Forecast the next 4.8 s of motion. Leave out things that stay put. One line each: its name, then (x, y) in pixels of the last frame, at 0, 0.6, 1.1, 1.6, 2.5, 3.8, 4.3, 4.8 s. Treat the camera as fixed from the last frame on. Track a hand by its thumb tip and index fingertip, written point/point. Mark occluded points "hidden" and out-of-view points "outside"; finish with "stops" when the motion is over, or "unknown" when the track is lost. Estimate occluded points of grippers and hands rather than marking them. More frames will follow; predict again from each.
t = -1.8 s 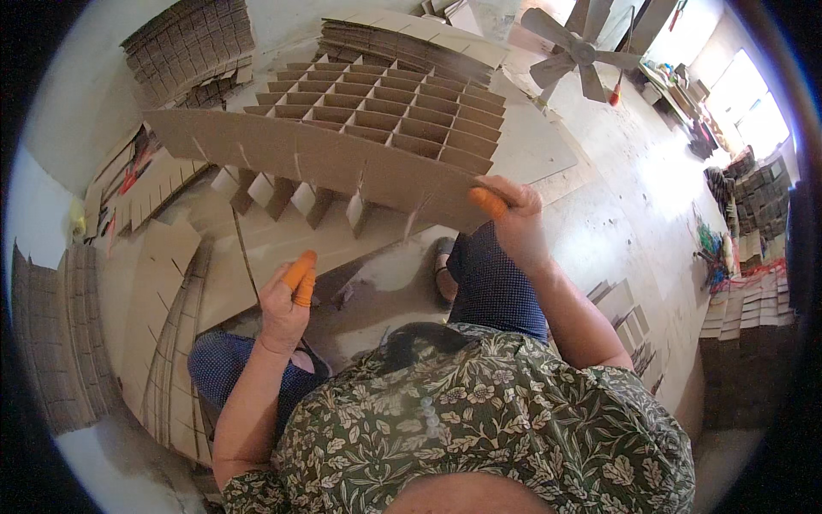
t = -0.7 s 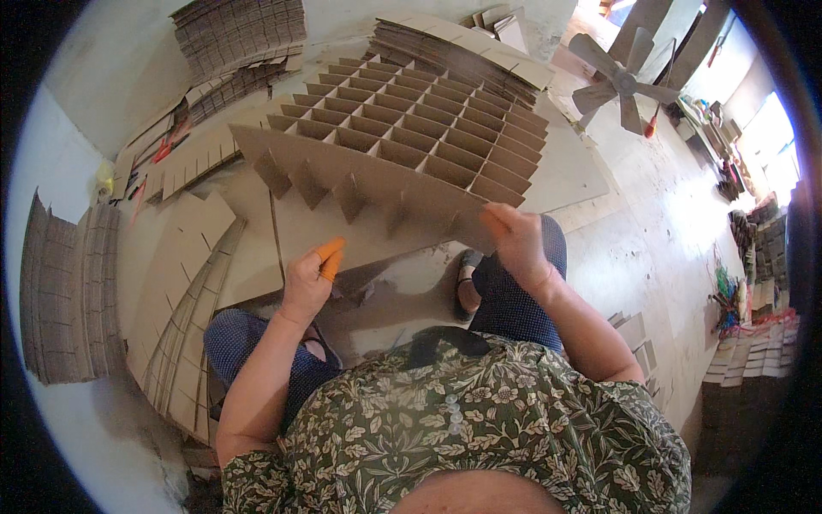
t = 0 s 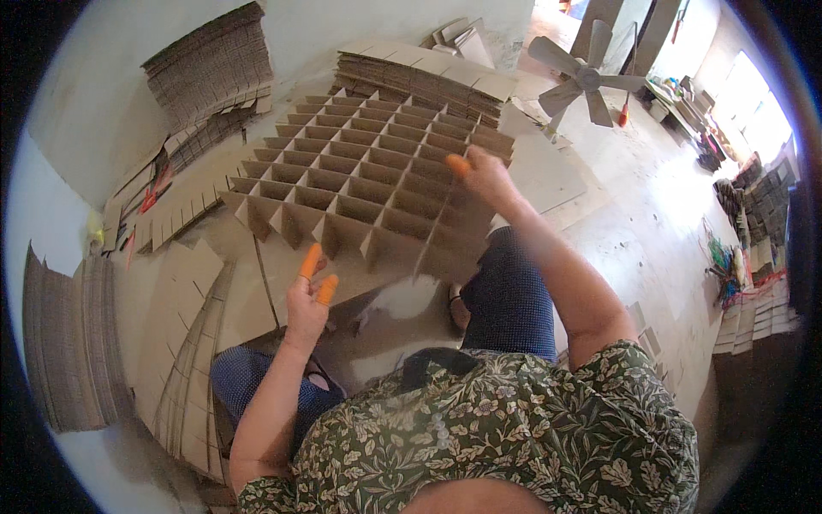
cardboard divider grid: (372, 173) (401, 174) (535, 181) (718, 284) (703, 435) (628, 429) (634, 424) (655, 371)
left hand: (330, 279)/(319, 250) (405, 335)/(418, 305) (354, 316)/(356, 300) (343, 326)/(347, 316) (340, 310)/(342, 308) (348, 309)/(349, 306) (347, 312)/(347, 308) (337, 331)/(338, 322)
right hand: (446, 164)/(467, 155) (421, 230)/(440, 203) (586, 247)/(577, 221) (701, 362)/(704, 355) (654, 474)/(669, 468) (575, 458)/(579, 457) (573, 454)/(587, 457) (588, 449)/(591, 455)

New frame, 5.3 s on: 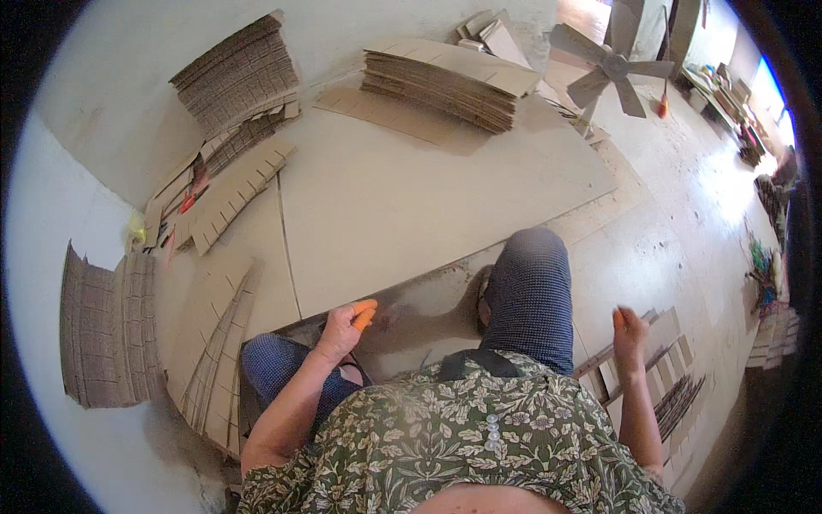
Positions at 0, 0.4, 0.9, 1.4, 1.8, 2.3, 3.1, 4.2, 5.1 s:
long slotted cardboard strip: (392, 116) (392, 116) (389, 126) (407, 189) (407, 196) (415, 182) (401, 183) (410, 179) (376, 132)
stack of short slotted cardboard strips: (238, 193) (238, 193) (238, 193) (238, 193) (238, 193) (238, 193) (222, 193) (261, 197) (265, 195)
left hand: (370, 314)/(375, 305) (375, 329)/(377, 316) (377, 323)/(378, 312) (416, 312)/(413, 290) (450, 286)/(452, 271) (314, 228)/(300, 211) (237, 194)/(237, 183) (290, 193)/(273, 176) (355, 196)/(350, 195)
right hand: (617, 315)/(620, 314) (460, 187)/(465, 171) (427, 178)/(436, 166) (482, 267)/(480, 271) (480, 255)/(470, 270) (482, 256)/(479, 257) (482, 256)/(477, 255) (491, 259)/(485, 255) (460, 231)/(461, 228)

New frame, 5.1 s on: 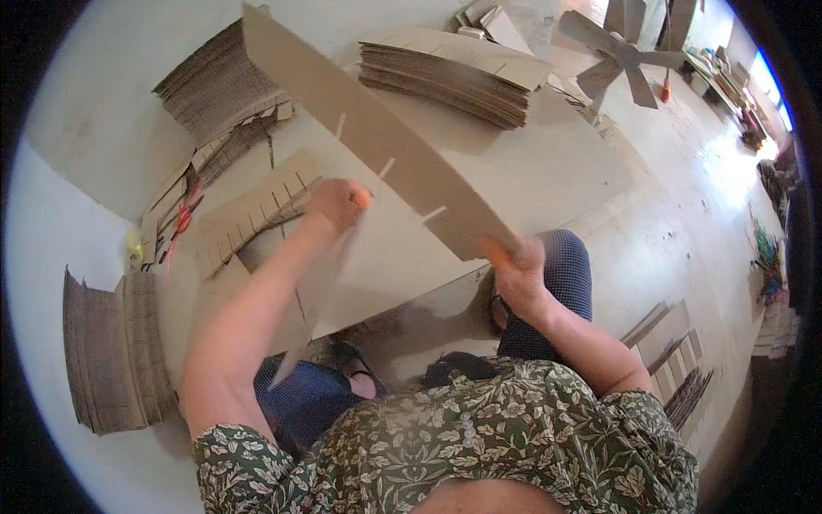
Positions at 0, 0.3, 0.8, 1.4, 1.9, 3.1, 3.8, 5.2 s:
long slotted cardboard strip: (385, 135) (400, 184) (408, 196) (429, 140) (382, 129) (406, 157) (383, 153) (378, 177)
short slotted cardboard strip: (327, 289) (378, 326) (432, 301) (452, 288) (454, 283) (433, 249) (410, 281) (412, 321)
short slotted cardboard strip: hidden hidden hidden (246, 220) (342, 240) (370, 234) (368, 268) (387, 293)
short slotted cardboard strip: hidden hidden hidden hidden hidden hidden (247, 223) (335, 285)
left hand: (362, 202)/(355, 200) (441, 236)/(432, 239) (325, 200)/(304, 180) (288, 187)/(283, 190) (353, 171)/(347, 176) (387, 272)/(392, 241) (286, 191)/(278, 189) (368, 191)/(364, 197)
right hand: (481, 244)/(481, 240) (490, 248)/(488, 244) (493, 255)/(498, 203) (501, 215)/(482, 173) (477, 213)/(459, 168) (487, 207)/(469, 179) (447, 183)/(440, 167) (443, 201)/(443, 199)

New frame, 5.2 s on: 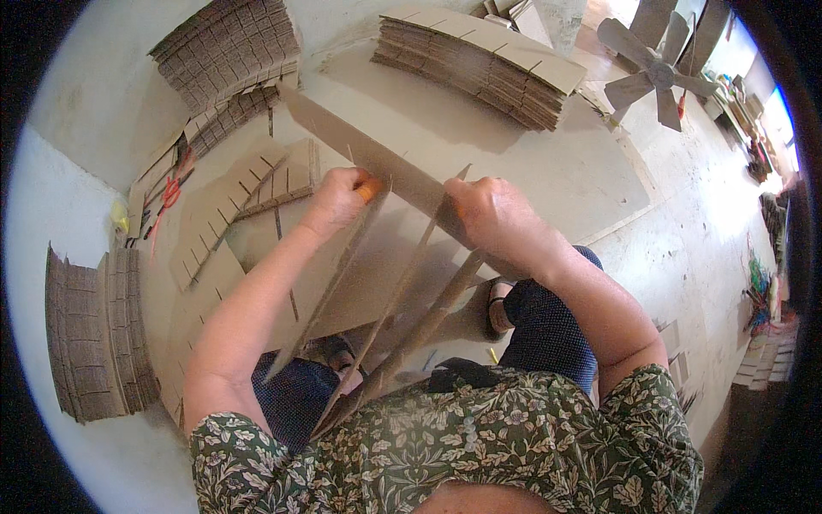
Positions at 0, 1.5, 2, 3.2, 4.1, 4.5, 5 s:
long slotted cardboard strip: (392, 170) (397, 172) (401, 164) (400, 178) (396, 181) (420, 160) (432, 147)
short slotted cardboard strip: (417, 334) (429, 324) (435, 317) (426, 316) (418, 325) (442, 311) (465, 284)
short slotted cardboard strip: (392, 302) (408, 293) (409, 292) (400, 290) (404, 284) (418, 280) (439, 261)
short slotted cardboard strip: (331, 283) (381, 262) (374, 279) (359, 277) (357, 278) (383, 251) (396, 238)
short slotted cardboard strip: hidden (232, 201) (318, 262) (327, 285) (315, 267) (361, 240) (375, 221)
left hand: (374, 181)/(369, 187) (259, 156)/(253, 163) (352, 163)/(344, 172) (382, 184)/(369, 194) (335, 178)/(335, 176) (280, 171)/(264, 163) (251, 178)/(247, 181)
right hand: (463, 204)/(463, 202) (477, 208)/(476, 203) (482, 207)/(479, 201) (454, 205)/(451, 203) (460, 206)/(455, 203) (481, 186)/(477, 186) (462, 126)/(458, 106)

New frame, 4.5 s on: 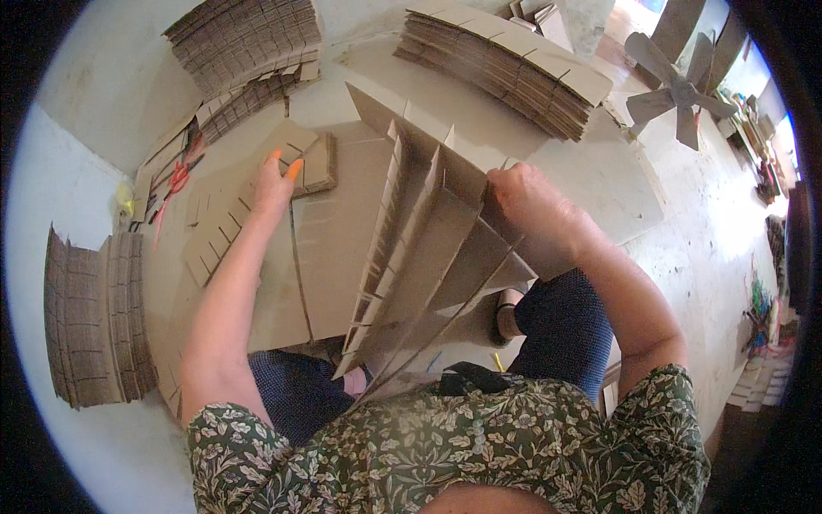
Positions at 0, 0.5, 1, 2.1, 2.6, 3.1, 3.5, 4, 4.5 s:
long slotted cardboard strip: (443, 161) (457, 148) (440, 141) (447, 153) (454, 154) (458, 125) (449, 125) (494, 138) (494, 138)
short slotted cardboard strip: (456, 315) (482, 290) (479, 288) (497, 305) (484, 275) (488, 255) (479, 261) (531, 284) (531, 284)
short slotted cardboard strip: (434, 283) (457, 264) (464, 265) (467, 291) (457, 276) (465, 254) (446, 268) (509, 235) (509, 235)
short slotted cardboard strip: (401, 251) (415, 239) (401, 224) (419, 277) (394, 257) (405, 206) (385, 214) (448, 221) (448, 221)
short slotted cardboard strip: (379, 238) (394, 219) (369, 218) (392, 251) (381, 241) (387, 180) (367, 185) (409, 187) (409, 187)
short slotted cardboard strip: (244, 212) (237, 201) (261, 208) (339, 252) (334, 218) (364, 175) (347, 176) (364, 158) (365, 153)
long slotted cardboard strip: hidden hidden hidden hidden hidden (208, 324) (190, 322) (311, 305) (515, 75)
left hand: (296, 160)/(279, 151) (265, 165)/(260, 168) (280, 135)/(278, 146) (357, 137)/(362, 143) (326, 180)/(330, 159) (253, 217)/(237, 187) (194, 278)/(193, 277) (368, 348)/(373, 317) (321, 220)/(321, 219)
right hand: (503, 192)/(499, 191) (490, 130)/(487, 109) (445, 127)/(436, 116) (447, 147)/(449, 142) (444, 131)/(438, 129) (453, 98)/(451, 97) (433, 128)/(426, 102) (415, 259)/(398, 250) (613, 174)/(608, 160)

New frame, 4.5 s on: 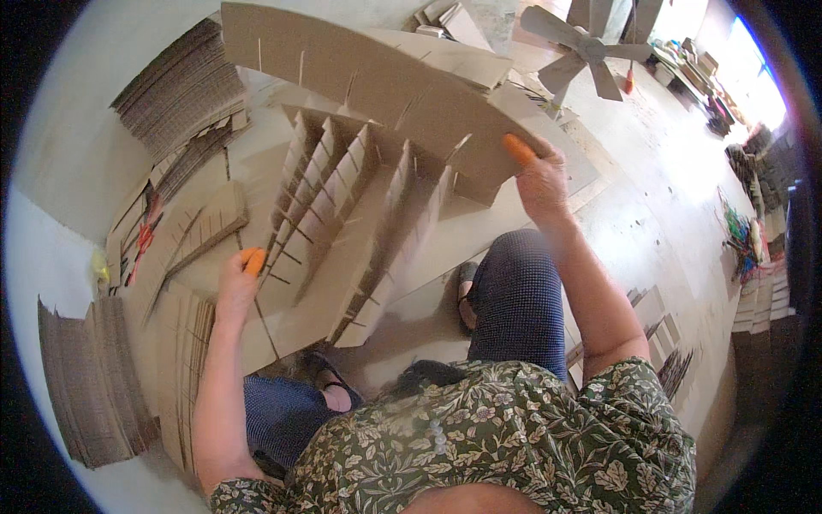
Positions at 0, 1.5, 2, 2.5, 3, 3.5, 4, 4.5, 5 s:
short slotted cardboard strip: (383, 231) (395, 233) (371, 251) (349, 272) stops
short slotted cardboard strip: (306, 186) (306, 186) (306, 186) (286, 220) (279, 238) stops
short slotted cardboard strip: (285, 186) (270, 212) (270, 212) (270, 212) (258, 225) (249, 236) (250, 236) (252, 235) (238, 234)
long slotted cardboard strip: (379, 84) (408, 135) (391, 146) (388, 143) (384, 144) (381, 156) (383, 154) (385, 175) (377, 175)
left hand: (262, 253)/(263, 253) (337, 284)/(330, 280) (336, 289)/(329, 286) (282, 219)/(271, 216) (254, 195)/(252, 197) (244, 204)/(241, 206) (266, 189)/(259, 177) (273, 168)/(270, 162) (426, 256)/(413, 252)
right hand: (508, 143)/(501, 131) (514, 159)/(506, 154) (493, 181)/(488, 178) (496, 186)/(493, 180) (502, 190)/(501, 182) (503, 193)/(502, 185) (505, 196)/(503, 188) (491, 206)/(489, 196) (467, 204)/(465, 195)

